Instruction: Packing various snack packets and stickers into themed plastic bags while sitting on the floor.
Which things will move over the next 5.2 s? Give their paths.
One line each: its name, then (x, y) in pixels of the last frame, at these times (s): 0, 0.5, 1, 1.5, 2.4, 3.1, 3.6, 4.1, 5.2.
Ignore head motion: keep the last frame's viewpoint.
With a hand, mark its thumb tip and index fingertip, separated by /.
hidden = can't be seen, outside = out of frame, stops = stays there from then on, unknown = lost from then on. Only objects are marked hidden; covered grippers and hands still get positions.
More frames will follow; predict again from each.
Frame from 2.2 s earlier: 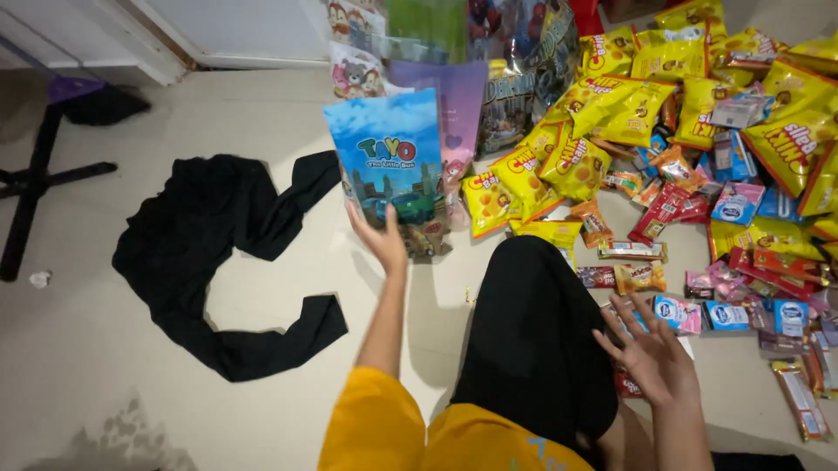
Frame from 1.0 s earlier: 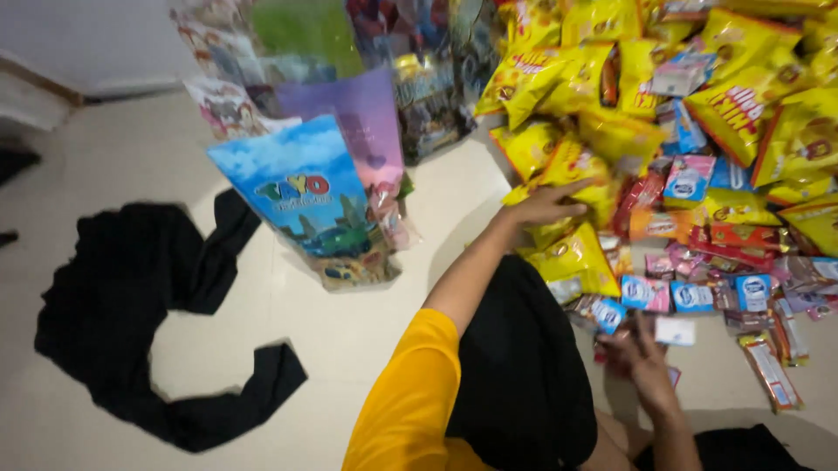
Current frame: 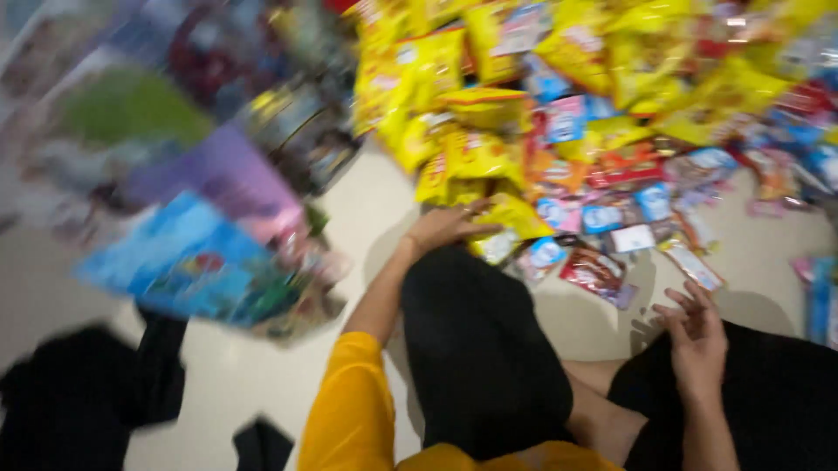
Disney Tsum Tsum plastic bag: hidden outside outside outside (633, 385) (638, 275) (630, 245) (630, 253) (630, 255)
left hand: (459, 228)/(500, 228) (501, 250)/(521, 223) (488, 259)/(498, 229) (502, 261)/(505, 236) (567, 327)/(595, 308) (559, 298)/(564, 287) (555, 293)/(553, 282) (581, 306)/(571, 293) (597, 293)/(584, 292)
right hand: (667, 312)/(687, 286) outside (831, 386)/outside (831, 387)/outside outside (677, 339)/(681, 291) (673, 314)/(671, 315) (674, 304)/(678, 313) (635, 323)/(653, 311)

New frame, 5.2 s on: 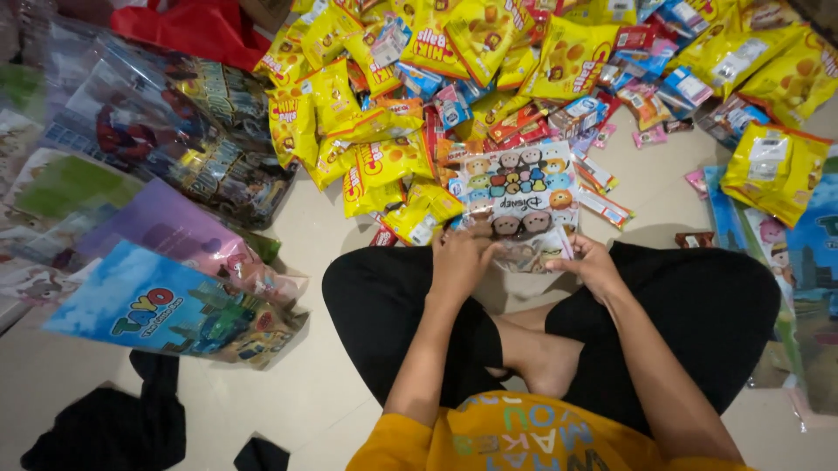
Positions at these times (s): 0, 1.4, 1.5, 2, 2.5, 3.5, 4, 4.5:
small blue and brown milk carton: hidden (467, 225) (463, 226) (528, 222) (526, 248) (498, 253) stops
small orange snack packet: hidden (440, 182) (440, 182) (440, 182) (440, 182) (441, 180) (446, 185) (508, 232)
left hand: (499, 247)/(493, 250) (473, 246)/(457, 216) (472, 237)/(451, 219) (547, 251)/(527, 202) (501, 228)/(506, 232) (439, 186)/(436, 174) (444, 194)/(433, 181) (510, 236)/(517, 235)
right hand: (542, 266)/(555, 251) (575, 272)/(574, 233) (569, 275)/(568, 232) (543, 279)/(546, 245) (536, 267)/(536, 223) (530, 264)/(523, 217) (529, 263)/(521, 214) (531, 263)/(530, 220)

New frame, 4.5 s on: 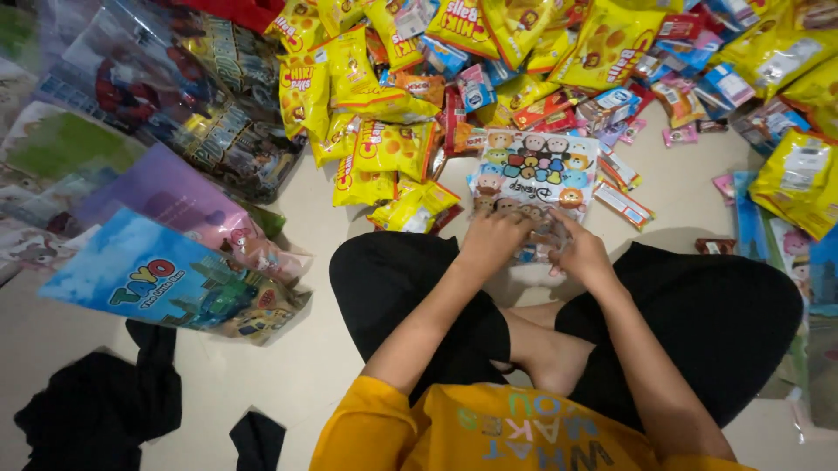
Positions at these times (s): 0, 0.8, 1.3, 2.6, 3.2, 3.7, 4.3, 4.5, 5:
long orange and white wafer packet: (622, 204) (622, 204) (607, 199) (527, 230) (528, 217) (528, 213) hidden hidden hidden
red Good Time cookie packet: hidden hidden hidden (635, 91) (635, 91) (639, 103) (518, 226) stops
left hand: (526, 227)/(532, 227) (494, 234)/(505, 209) (488, 233)/(502, 207) (488, 230)/(497, 204) (490, 230)/(500, 199) (490, 228)/(501, 198) (483, 234)/(494, 205) stops
right hand: (544, 256)/(546, 211) (553, 248)/(549, 208) (613, 219)/(626, 208) (560, 212)/(553, 200) (602, 137)/(631, 117) (626, 127)/(638, 120) (523, 237)/(525, 221) (531, 245)/(530, 231) (560, 211)/(552, 194)

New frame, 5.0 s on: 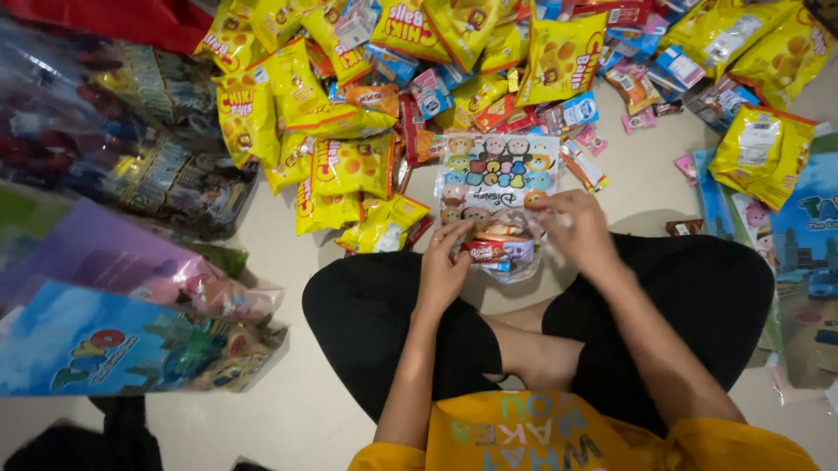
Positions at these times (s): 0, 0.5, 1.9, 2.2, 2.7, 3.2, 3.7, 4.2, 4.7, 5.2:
Disney Tsum Tsum plastic bag: (498, 196) (505, 191) (494, 200) (494, 199) (501, 199) (506, 195) (501, 199) (500, 200) (498, 179) (501, 203)
yellow Chiki Balls packet: (761, 153) (761, 153) (761, 153) (761, 153) (765, 151) (764, 147) (771, 145) (800, 128) (501, 230) (518, 258)
red Good Time cookie packet: (498, 250) (515, 240) (488, 264) (499, 262) (511, 254) (515, 247) (509, 251) hidden hidden hidden
small pink candy packet: (639, 120) (639, 120) (503, 249) (481, 248) (484, 245) hidden hidden hidden hidden hidden
right hand: (539, 218)/(530, 202) (622, 144)/(650, 120) (501, 260)/(486, 242) (512, 254)/(495, 224) (712, 161)/(785, 154) (691, 149)/(778, 156) (734, 149)/(798, 136) outside/(791, 123) (502, 257)/(513, 218) (522, 274)/(543, 229)

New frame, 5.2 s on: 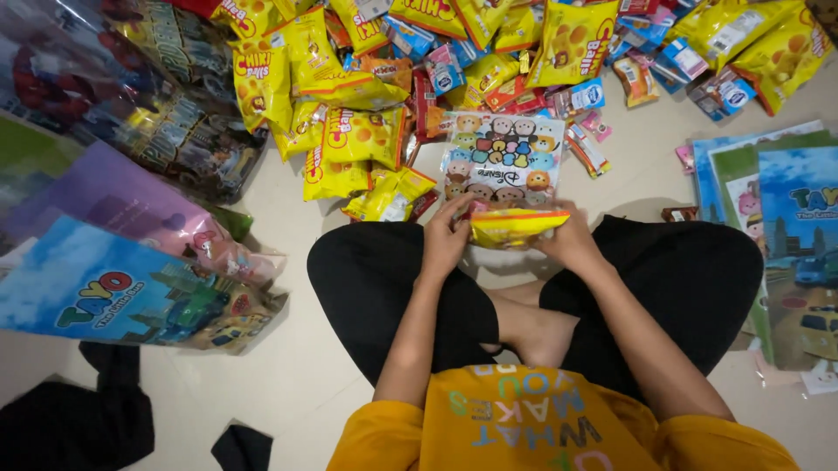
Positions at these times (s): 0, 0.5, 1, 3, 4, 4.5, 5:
Disney Tsum Tsum plastic bag: (504, 170) (514, 144) (513, 84) (121, 116) (126, 129) stops
empty blue Tayo plastic bag: (799, 255) (799, 255) (799, 255) (799, 255) outside (756, 145) (508, 202)
yellow Chiki Balls packet: (517, 226) (521, 176) hidden hidden hidden hidden hidden
left hand: (466, 223)/(474, 193) (453, 180)/(458, 137) (410, 89)/(430, 22) (263, 192)/(217, 166) (359, 204)/(342, 182) (403, 215)/(386, 190) (460, 228)/(456, 225)
right hand: (520, 243)/(542, 201) (583, 178)/(560, 134) (642, 104)/outside (747, 181)/(752, 168) (740, 267)/(757, 250) (674, 212)/(673, 212) (561, 249)/(555, 221)

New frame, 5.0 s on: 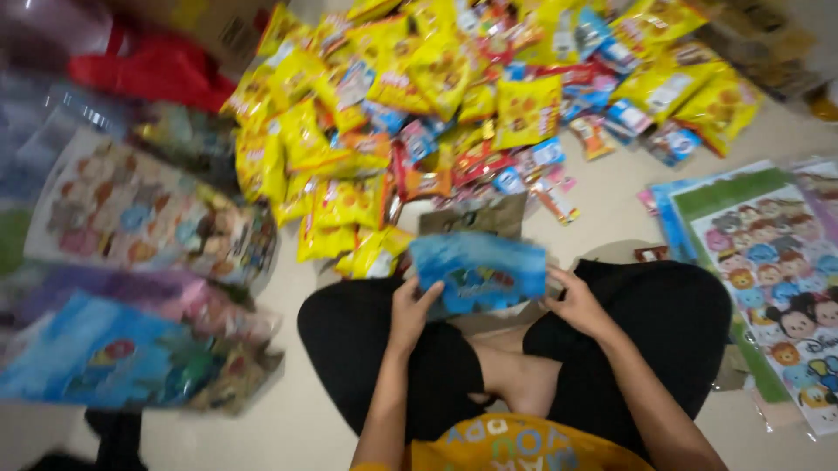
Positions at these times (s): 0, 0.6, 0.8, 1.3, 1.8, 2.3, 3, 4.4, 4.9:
empty blue Tayo plastic bag: (477, 259) (450, 227) (427, 178) hidden hidden hidden (477, 257) (465, 291) (467, 284)
yellow Chiki Balls packet: (443, 72) (443, 72) (443, 72) (443, 72) (420, 84) (429, 153) (417, 182) stops
left hand: (441, 283)/(438, 280) (430, 252)/(420, 227) (410, 204)/(405, 187) (389, 7)/outside (403, 40)/(389, 20) (429, 78)/(409, 66) (438, 284)/(417, 259) (477, 302)/(457, 285) (481, 316)/(479, 315)
right hand: (539, 297)/(530, 271) (531, 249)/(539, 228) (517, 213)/(524, 196) outside (431, 28)/(451, 18) (456, 79)/(478, 78) (581, 250)/(593, 225) (540, 298)/(557, 285) (522, 311)/(535, 292)

